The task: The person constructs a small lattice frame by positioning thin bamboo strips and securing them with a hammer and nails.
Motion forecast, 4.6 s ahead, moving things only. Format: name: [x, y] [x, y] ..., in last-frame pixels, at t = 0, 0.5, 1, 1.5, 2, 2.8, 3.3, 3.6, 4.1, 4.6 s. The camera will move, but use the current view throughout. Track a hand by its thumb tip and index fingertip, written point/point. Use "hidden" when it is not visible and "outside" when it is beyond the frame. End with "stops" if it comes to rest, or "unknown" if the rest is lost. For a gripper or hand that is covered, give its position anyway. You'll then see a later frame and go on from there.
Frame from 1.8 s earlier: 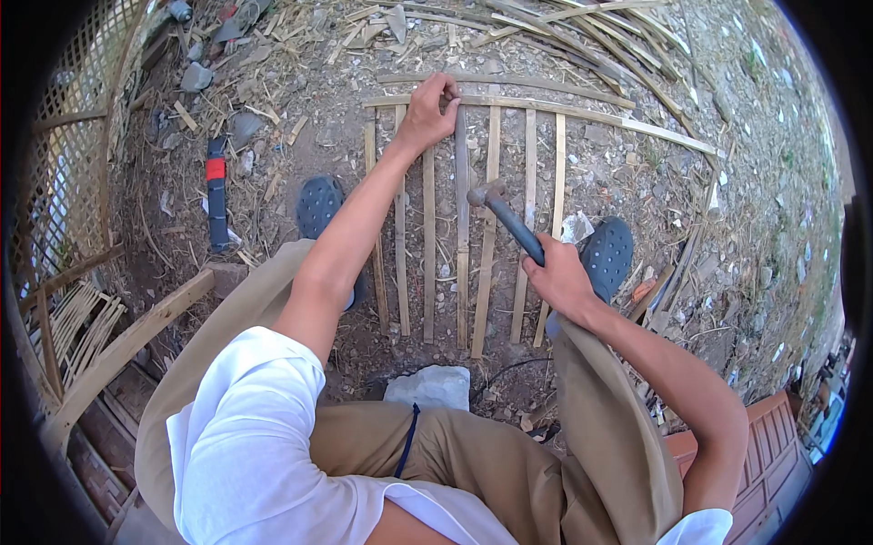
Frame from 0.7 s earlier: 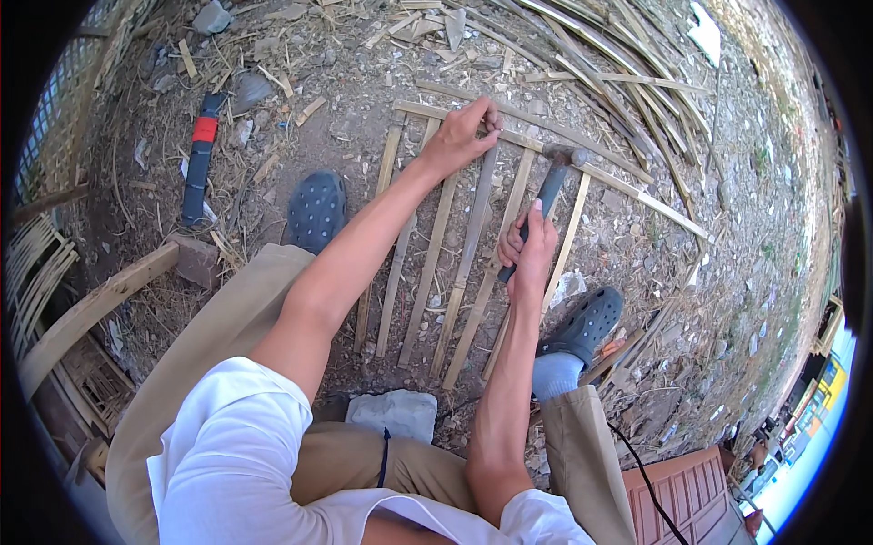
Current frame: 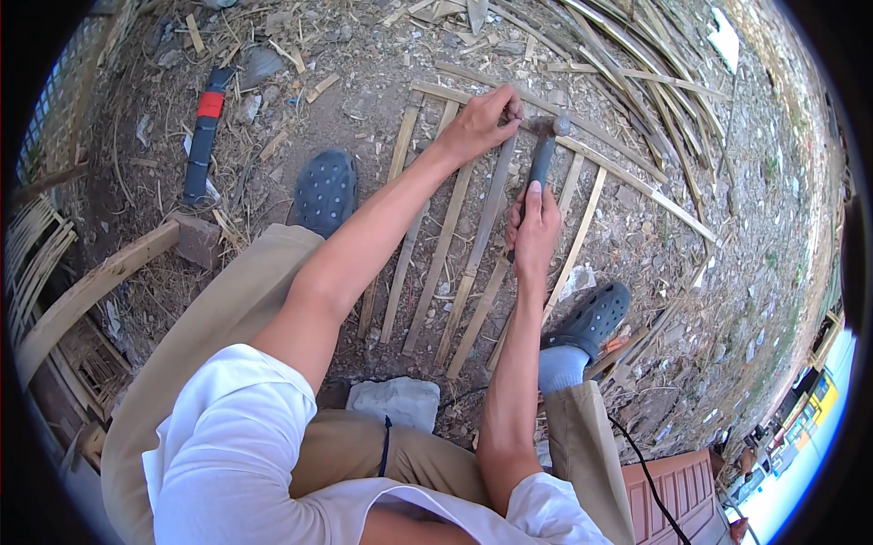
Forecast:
left hand: [519, 123]/[514, 110] [520, 121]/[515, 108] [518, 119]/[508, 105] [519, 118]/[507, 106] [517, 120]/[506, 106] [521, 121]/[525, 113] [519, 111]/[520, 103] [516, 112]/[519, 104] [512, 107]/[513, 100] [506, 111]/[508, 105]
right hand: [536, 180]/[522, 202] [537, 181]/[521, 204] [531, 174]/[516, 195] [532, 173]/[521, 193] [527, 176]/[517, 194] [549, 186]/[527, 201] [547, 186]/[524, 200] [541, 187]/[519, 202] [529, 188]/[507, 204] [518, 187]/[499, 200]

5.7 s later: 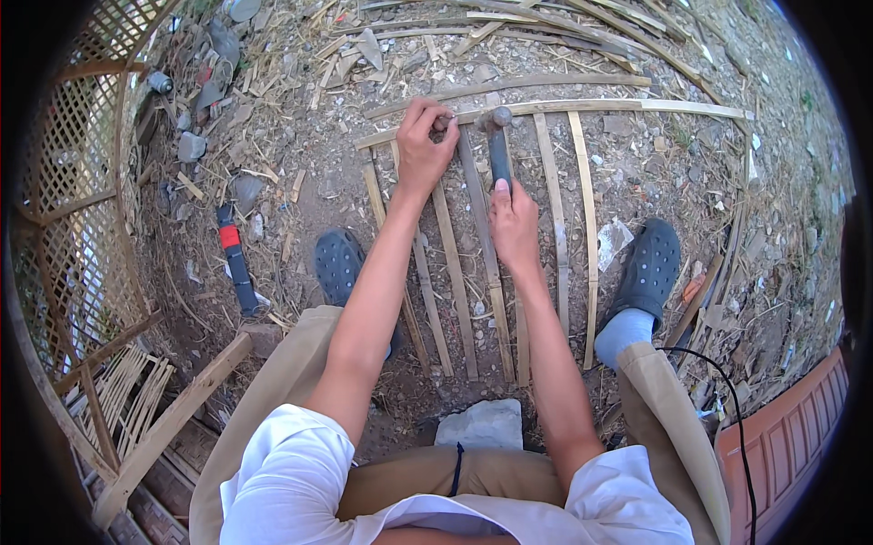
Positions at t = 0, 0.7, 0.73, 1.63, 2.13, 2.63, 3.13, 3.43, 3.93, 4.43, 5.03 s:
hammer with dark handle: [498, 157] [496, 143] [494, 141] [488, 141] [492, 142] [506, 144] [505, 144] [505, 145] [495, 148] [494, 142] [488, 141]
right hand: [498, 179]/[495, 201] [502, 165]/[506, 184] [504, 165]/[508, 183] [498, 163]/[509, 177] [498, 161]/[504, 181] [504, 172]/[509, 190] [509, 168]/[516, 177] [511, 168]/[516, 187] [507, 169]/[515, 184] [499, 160]/[510, 181] [496, 157]/[509, 185]

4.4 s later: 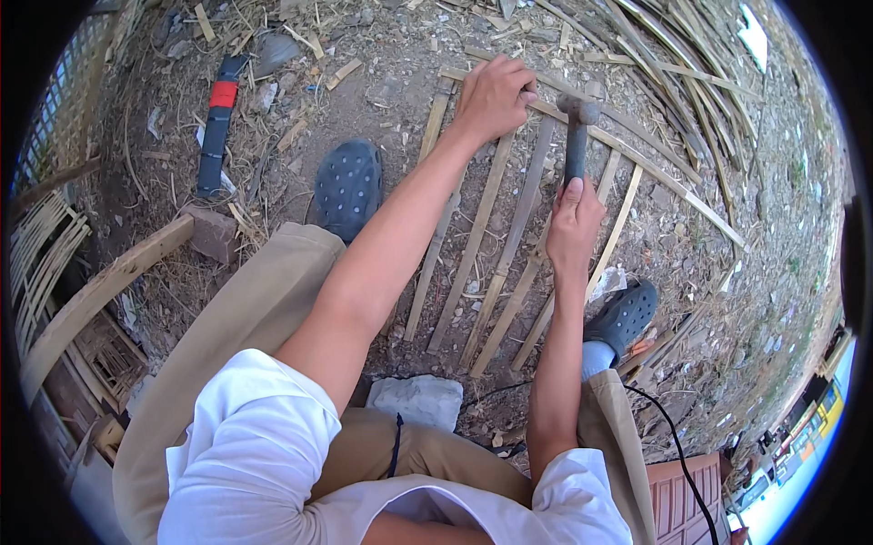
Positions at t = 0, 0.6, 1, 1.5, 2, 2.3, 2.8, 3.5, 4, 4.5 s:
hammer with dark handle: [576, 151] [569, 146] [591, 161] [570, 152] [575, 161] [572, 156] [590, 164] [568, 151] [586, 159] [580, 160]
right hand: [576, 170]/[564, 189] [573, 166]/[558, 191] [587, 182]/[563, 198] [572, 178]/[565, 197] [576, 181]/[559, 198] [574, 180]/[562, 196] [585, 187]/[554, 204] [570, 172]/[555, 195] [581, 180]/[558, 197] [579, 178]/[563, 201]

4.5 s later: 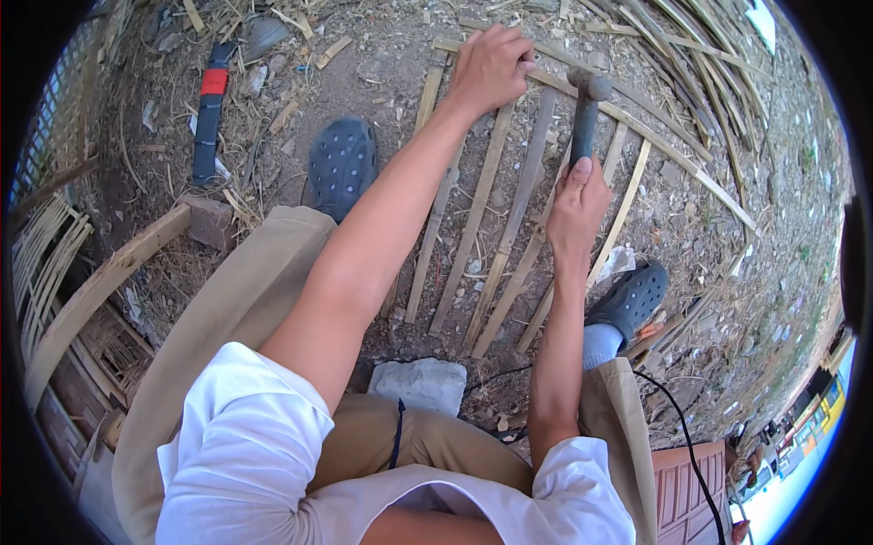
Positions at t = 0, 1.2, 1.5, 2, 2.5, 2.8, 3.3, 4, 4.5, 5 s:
hammer with dark handle: [584, 129] [599, 122] [593, 117] [570, 111] [570, 111] [566, 112] [577, 115] [689, 245] [676, 228] [675, 262]
bamboo slat frame: [520, 199] [520, 199] [520, 199] [520, 199] [520, 199] [520, 199] [520, 199] [538, 193] [534, 192] [558, 230]
left hand: [530, 63]/[526, 57] [529, 60]/[524, 55] [529, 59]/[524, 54] [528, 58]/[526, 55] [528, 53]/[528, 55] [523, 50]/[524, 53] [517, 53]/[522, 53] [522, 54]/[554, 45] [558, 69]/[542, 52] [500, 14]/outside
right hand: [583, 148]/[567, 173] [599, 146]/[577, 169] [592, 142]/[572, 166] [580, 139]/[565, 167] [579, 136]/[563, 163] [571, 137]/[557, 168] [574, 135]/[555, 161] [665, 246]/[662, 257] [649, 228]/[669, 230] [658, 205]/[645, 214]

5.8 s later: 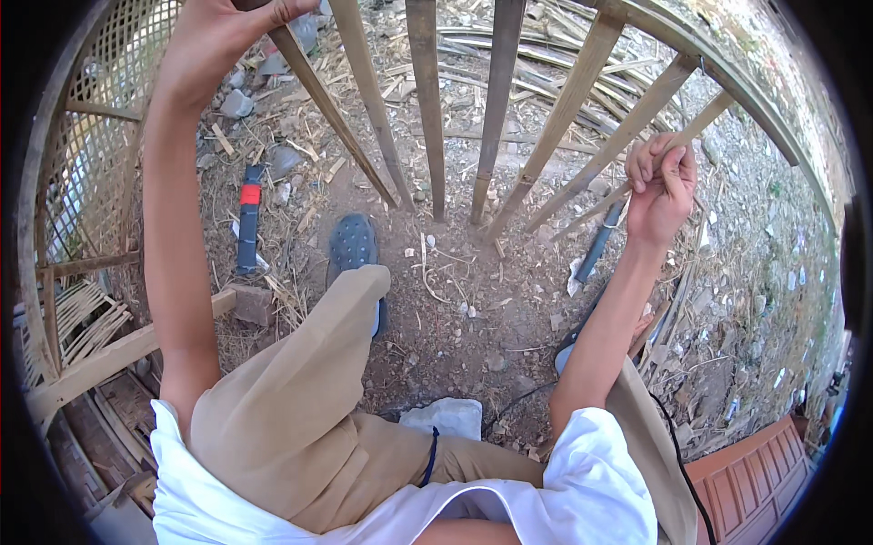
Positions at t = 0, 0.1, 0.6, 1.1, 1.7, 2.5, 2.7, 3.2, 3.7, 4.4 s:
bamboo slat frame: [496, 106] [500, 78] [568, 74] [388, 193] [470, 134] [572, 94] [599, 108] [579, 122] [603, 122] [617, 140]
left hand: [326, 2]/outside outside outside outside outside outside outside [510, 5]/outside [525, 1]/outside outside
right hand: [681, 146]/[658, 152] [670, 131]/[647, 136] outside [623, 29]/[634, 12] [617, 4]/outside [622, 7]/outside [611, 0]/outside [622, 10]/outside [636, 20]/outside [645, 17]/outside

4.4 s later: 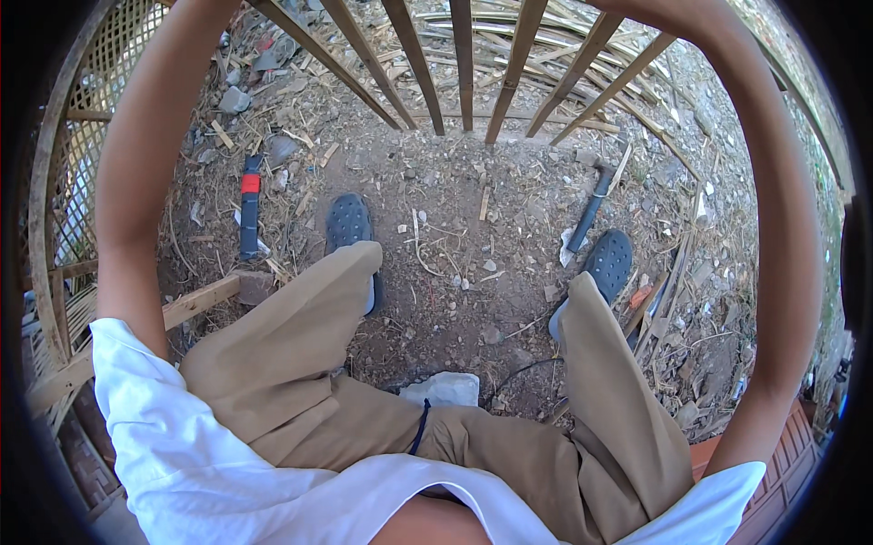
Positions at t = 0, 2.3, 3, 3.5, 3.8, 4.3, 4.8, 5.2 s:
bamboo slat frame: [464, 48] [418, 187] [431, 189] [433, 187] [435, 185] [436, 190] stops
left hand: outside [314, 105]/[319, 119] [347, 163]/[333, 127] [353, 161]/[333, 124] [352, 162]/[333, 126] [347, 158]/[336, 130] [457, 198]/[473, 169] [459, 199]/[474, 168]
right hand: outside [538, 219]/[547, 198] [541, 218]/[548, 203] [529, 234]/[539, 213] [529, 235]/[538, 220] [530, 238]/[539, 222] [550, 223]/[554, 208] [549, 223]/[554, 209]

